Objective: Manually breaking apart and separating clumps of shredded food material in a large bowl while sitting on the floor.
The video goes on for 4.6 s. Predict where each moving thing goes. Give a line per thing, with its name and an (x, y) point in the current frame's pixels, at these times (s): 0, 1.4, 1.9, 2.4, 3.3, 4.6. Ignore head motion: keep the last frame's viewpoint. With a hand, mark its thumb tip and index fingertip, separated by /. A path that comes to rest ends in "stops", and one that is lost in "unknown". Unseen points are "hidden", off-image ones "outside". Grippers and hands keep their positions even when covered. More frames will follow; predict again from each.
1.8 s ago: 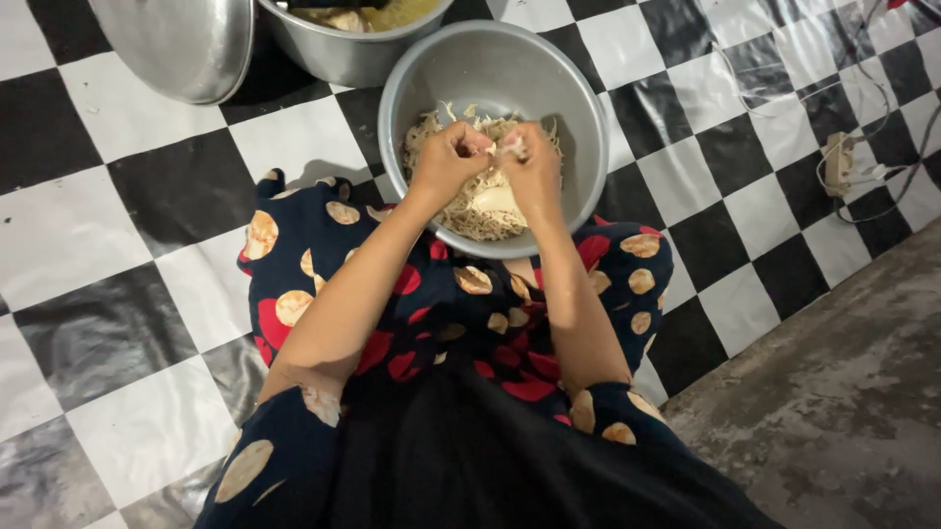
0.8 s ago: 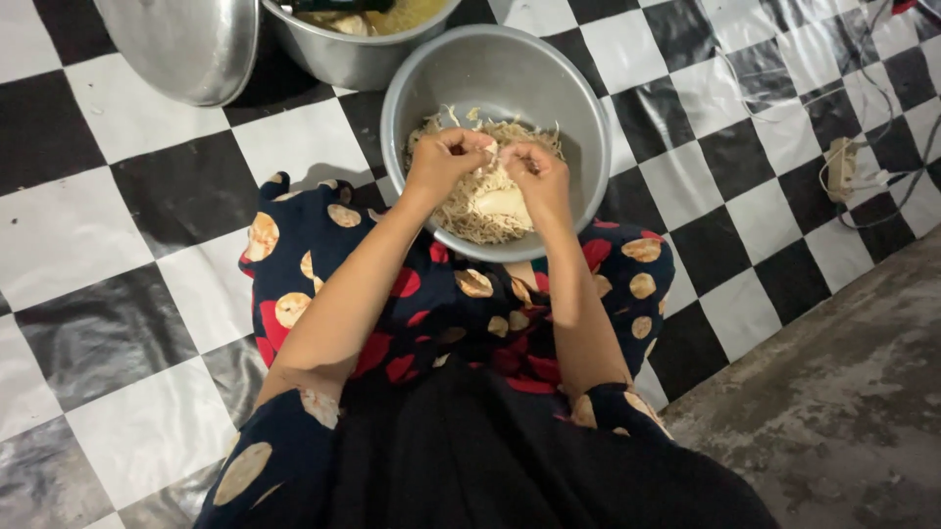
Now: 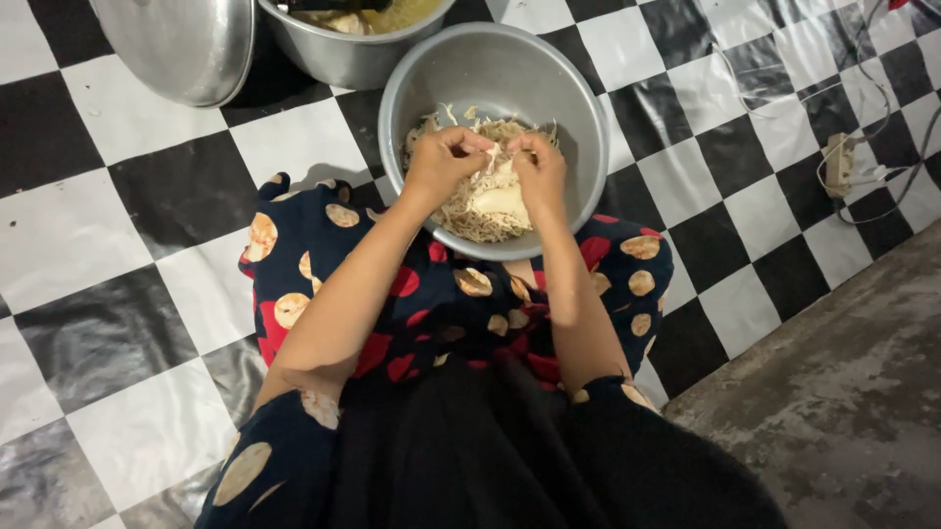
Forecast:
small piece of cooked chicken: (497, 151) (491, 146) (548, 117) hidden hidden hidden
left hand: (484, 163)/(488, 149) (479, 154)/(476, 116) (469, 144)/(464, 137) (431, 153)/(432, 150) (483, 166)/(477, 154) (496, 161)/(489, 132)
right hand: (522, 154)/(512, 147) (508, 155)/(496, 142) (532, 123)/(527, 110) (485, 136)/(470, 139) (485, 166)/(489, 143) (501, 160)/(522, 120)

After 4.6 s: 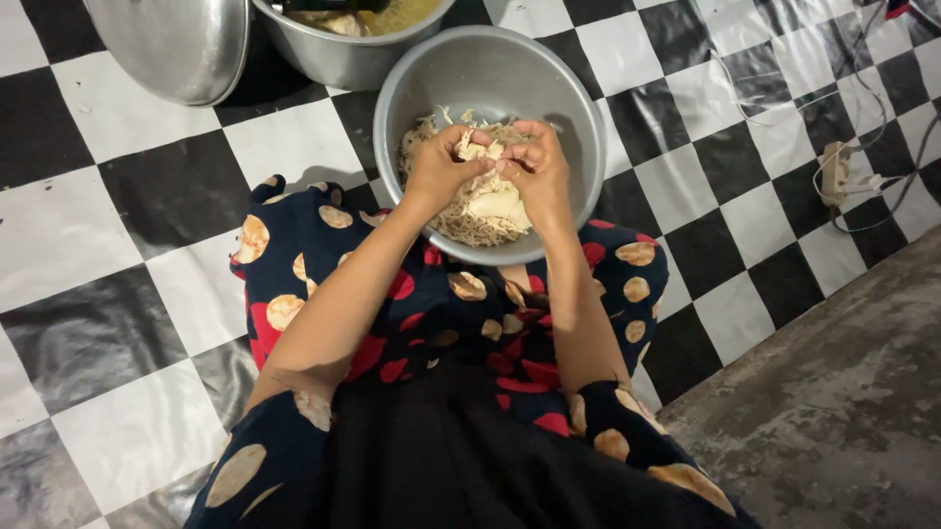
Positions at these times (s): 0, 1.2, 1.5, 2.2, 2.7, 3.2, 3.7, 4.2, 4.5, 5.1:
right hand: (498, 165)/(520, 126) (511, 157)/(519, 142) (497, 167)/(502, 154) (503, 163)/(516, 148) (504, 164)/(512, 151) (494, 173)/(507, 145) (498, 166)/(505, 149) (502, 161)/(507, 153) (497, 167)/(502, 157) (501, 163)/(509, 144)

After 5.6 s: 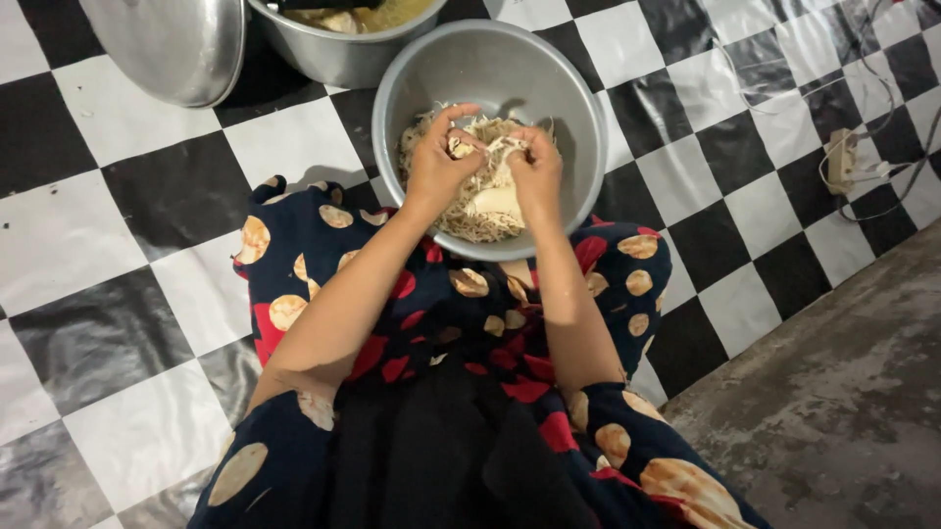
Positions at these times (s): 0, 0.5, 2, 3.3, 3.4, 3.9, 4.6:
left hand: (478, 154)/(475, 109) (481, 154)/(471, 108) (484, 156)/(471, 114) (484, 158)/(474, 112) (483, 156)/(478, 112) (480, 160)/(476, 119) (486, 164)/(483, 128)
right hand: (517, 155)/(515, 135) (535, 143)/(540, 135) (514, 156)/(507, 144) (498, 163)/(504, 152) stops

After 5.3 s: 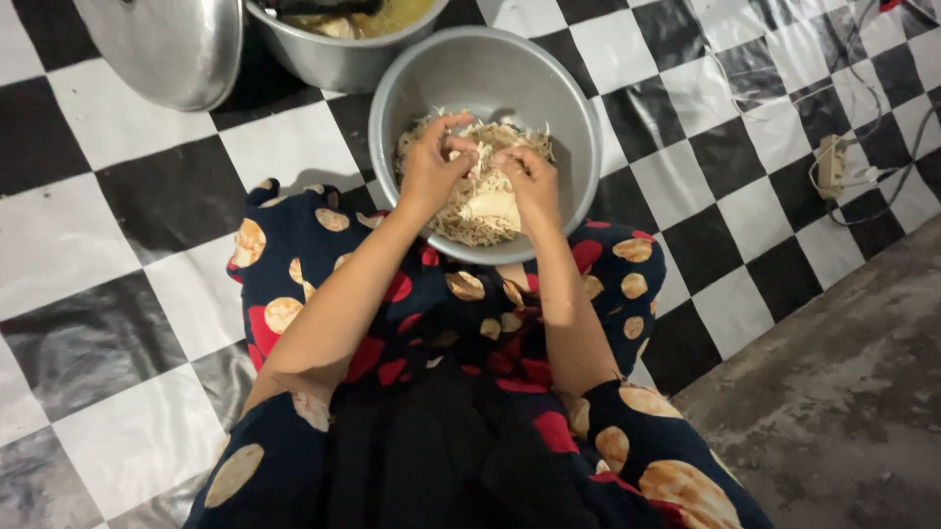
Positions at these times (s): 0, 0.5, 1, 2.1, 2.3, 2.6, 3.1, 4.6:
chunk of cooked chicken: (463, 157) (465, 159) (468, 158) (484, 154) (474, 144) (478, 157) (477, 138) (479, 145)
left hand: (472, 159)/(470, 123) (474, 158)/(462, 116) (476, 157)/(467, 121) (487, 159)/(487, 142) (478, 152)/(484, 137) (475, 163)/(478, 146) (475, 150)/(476, 132) (480, 159)/(476, 134)
right hand: (503, 159)/(499, 157) (517, 158)/(511, 156) (517, 159)/(507, 150) (529, 144)/(526, 141) (542, 121)/(545, 112) outside (489, 155)/(494, 138) (512, 158)/(511, 139)

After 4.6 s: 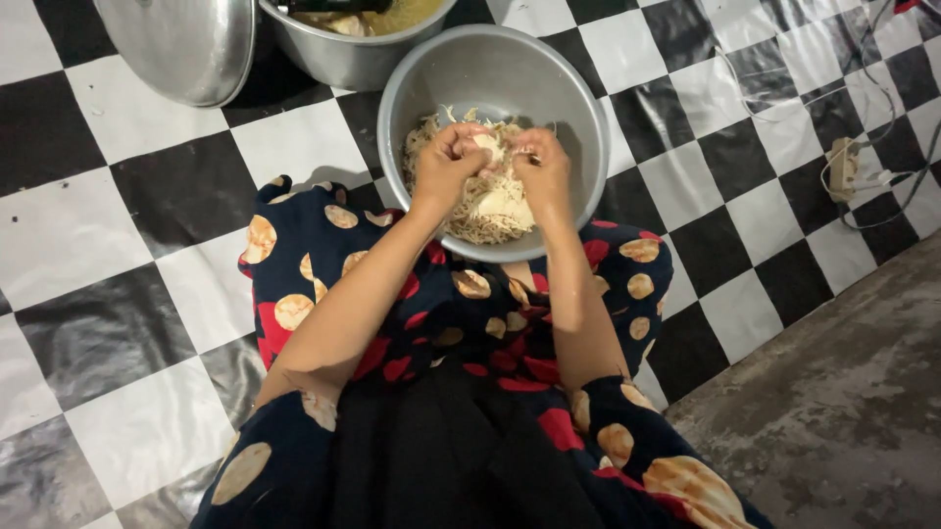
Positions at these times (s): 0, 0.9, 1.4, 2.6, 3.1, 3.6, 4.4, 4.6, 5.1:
chunk of cooked chicken: (487, 144) (478, 136) (490, 142) (497, 146) (498, 151) (484, 156) (463, 172) (471, 161) (470, 148)
left hand: (488, 157)/(484, 133) (485, 149)/(483, 122) (492, 155)/(496, 131) (501, 161)/(502, 137) (497, 166)/(500, 142) (484, 171)/(481, 161) (467, 184)/(459, 160) (470, 174)/(465, 146) (464, 165)/(458, 139)
right hand: (519, 157)/(519, 139) (500, 156)/(499, 139) (509, 157)/(509, 144) (515, 153)/(513, 139) (517, 156)/(519, 143) (531, 145)/(528, 136) (480, 190)/(482, 180) (489, 172)/(493, 161) (481, 163)/(485, 157)

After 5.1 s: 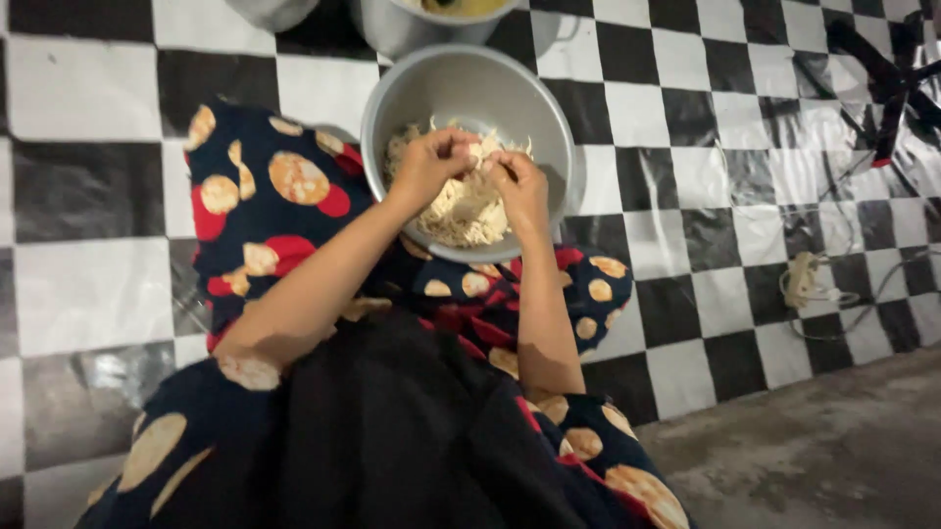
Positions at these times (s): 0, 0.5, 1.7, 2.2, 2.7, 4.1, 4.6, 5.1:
clump of chicken shreds: hidden hidden hidden hidden hidden hidden (466, 172) (480, 159)
left hand: (473, 162)/(475, 141) (472, 163)/(471, 138) (474, 173)/(476, 146) (475, 167)/(475, 139) (471, 164)/(464, 122) (468, 209)/(470, 208) (477, 184)/(473, 160) (470, 166)/(466, 138)
right hand: (488, 167)/(491, 164) (496, 164)/(496, 160) (487, 168)/(491, 156) (493, 166)/(494, 152) (482, 167)/(480, 157) (519, 203)/(511, 190) (483, 206)/(488, 196) (500, 172)/(497, 162)

